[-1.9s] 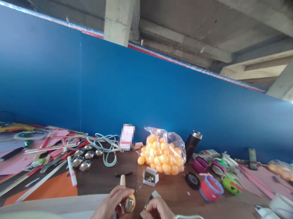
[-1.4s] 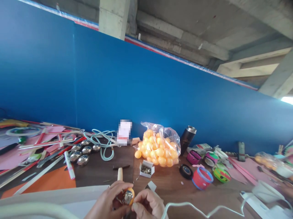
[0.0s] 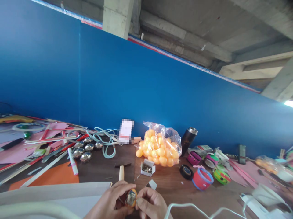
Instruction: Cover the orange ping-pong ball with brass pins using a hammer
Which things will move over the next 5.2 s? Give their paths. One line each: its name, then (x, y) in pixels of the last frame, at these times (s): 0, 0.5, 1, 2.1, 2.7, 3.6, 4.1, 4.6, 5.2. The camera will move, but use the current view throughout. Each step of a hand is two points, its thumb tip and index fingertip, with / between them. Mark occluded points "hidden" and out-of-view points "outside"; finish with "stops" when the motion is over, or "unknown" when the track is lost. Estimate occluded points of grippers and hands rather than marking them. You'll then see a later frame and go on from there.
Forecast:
left hand: (128, 209)/(138, 189) (129, 208)/(138, 187) (129, 207)/(138, 188) (129, 206)/(136, 188) (134, 207)/(138, 188) (132, 208)/(137, 190) (130, 207)/(137, 189) (130, 208)/(138, 190) (132, 206)/(137, 190)
right hand: (139, 197)/(139, 200) (138, 200)/(138, 202) (138, 197)/(138, 201) (137, 200)/(139, 202) (139, 197)/(139, 199) (139, 199)/(139, 203) (140, 198)/(139, 202) (139, 200)/(138, 205) (139, 200)/(138, 206)

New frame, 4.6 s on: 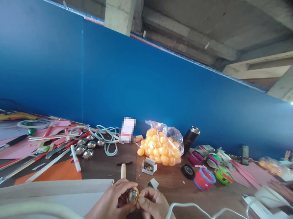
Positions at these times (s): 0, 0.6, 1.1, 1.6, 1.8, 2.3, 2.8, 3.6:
right hand: (141, 198)/(140, 203) (141, 198)/(140, 204) (141, 197)/(141, 199) (141, 198)/(135, 190) (141, 199)/(135, 191) (140, 199)/(135, 193) (141, 200)/(136, 194) (141, 197)/(135, 188)

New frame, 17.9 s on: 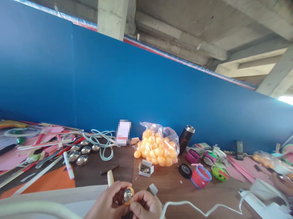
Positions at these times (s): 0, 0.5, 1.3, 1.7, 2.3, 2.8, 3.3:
orange ping-pong ball studded with pins: (128, 195) (127, 196) (128, 198) (128, 200) stops
left hand: (132, 206)/(132, 188) (132, 203)/(133, 189) (129, 208)/(132, 193) (130, 211)/(133, 195) (130, 213)/(133, 197) (132, 216)/(134, 199) (129, 215)/(134, 199)

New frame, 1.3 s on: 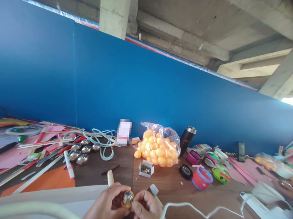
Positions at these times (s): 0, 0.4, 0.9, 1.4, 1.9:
left hand: (129, 209)/(132, 193) (130, 212)/(133, 196) (129, 214)/(134, 197) (132, 217)/(134, 200) (129, 216)/(134, 200)

